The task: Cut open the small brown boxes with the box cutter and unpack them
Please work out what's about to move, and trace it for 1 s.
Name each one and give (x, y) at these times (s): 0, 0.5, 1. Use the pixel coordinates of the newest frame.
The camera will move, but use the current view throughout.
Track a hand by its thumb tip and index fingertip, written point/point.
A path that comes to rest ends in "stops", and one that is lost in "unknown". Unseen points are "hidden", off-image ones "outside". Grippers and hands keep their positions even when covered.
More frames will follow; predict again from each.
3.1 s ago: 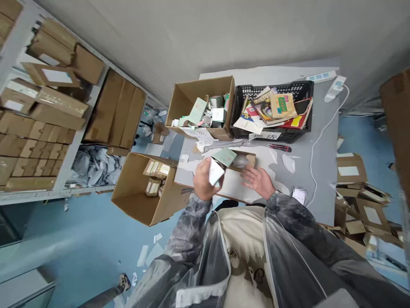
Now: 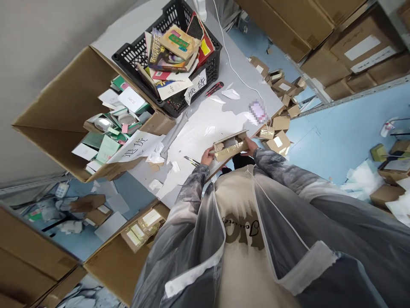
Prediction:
opened small brown cardboard box: (229, 147) (233, 147) (238, 147)
left hand: (215, 155)/(215, 144) (213, 142)/(217, 141) (209, 153)/(208, 149)

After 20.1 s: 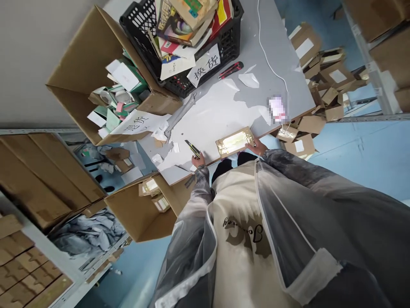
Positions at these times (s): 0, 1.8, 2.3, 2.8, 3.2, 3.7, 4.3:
small taped brown box with white label: (235, 142) (229, 137) (226, 136) (228, 137) (228, 138) (224, 142) (224, 143)
yellow and black box cutter: (193, 150) (225, 141) (214, 149) (201, 158) (204, 157) (201, 159) (202, 162)
left hand: (201, 152)/(198, 154) (225, 145)/(220, 142) (214, 151)/(208, 151) (203, 159)/(200, 160) (207, 158)/(205, 159) (203, 160)/(203, 161) (200, 166)/(201, 162)
right hand: (244, 145)/(245, 135) (239, 134)/(242, 133) (237, 132)/(241, 132) unknown

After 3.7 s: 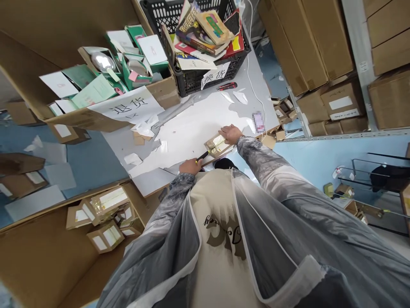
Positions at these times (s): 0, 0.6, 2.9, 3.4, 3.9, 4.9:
small taped brown box with white label: (218, 145) (217, 145) (226, 136) stops
yellow and black box cutter: (202, 157) (200, 161) (191, 151) (191, 151) (191, 151) (188, 151)
left hand: (200, 160)/(196, 163) (194, 167)/(192, 164) (223, 145)/(208, 136) (221, 142)/(212, 137) (218, 146)/(211, 141) (191, 157)/(180, 156)
right hand: (225, 142)/(218, 133) (224, 142)/(221, 130) (239, 139)/(234, 133) (238, 137)/(234, 126) (233, 138)/(238, 135) (234, 132)/(236, 123)

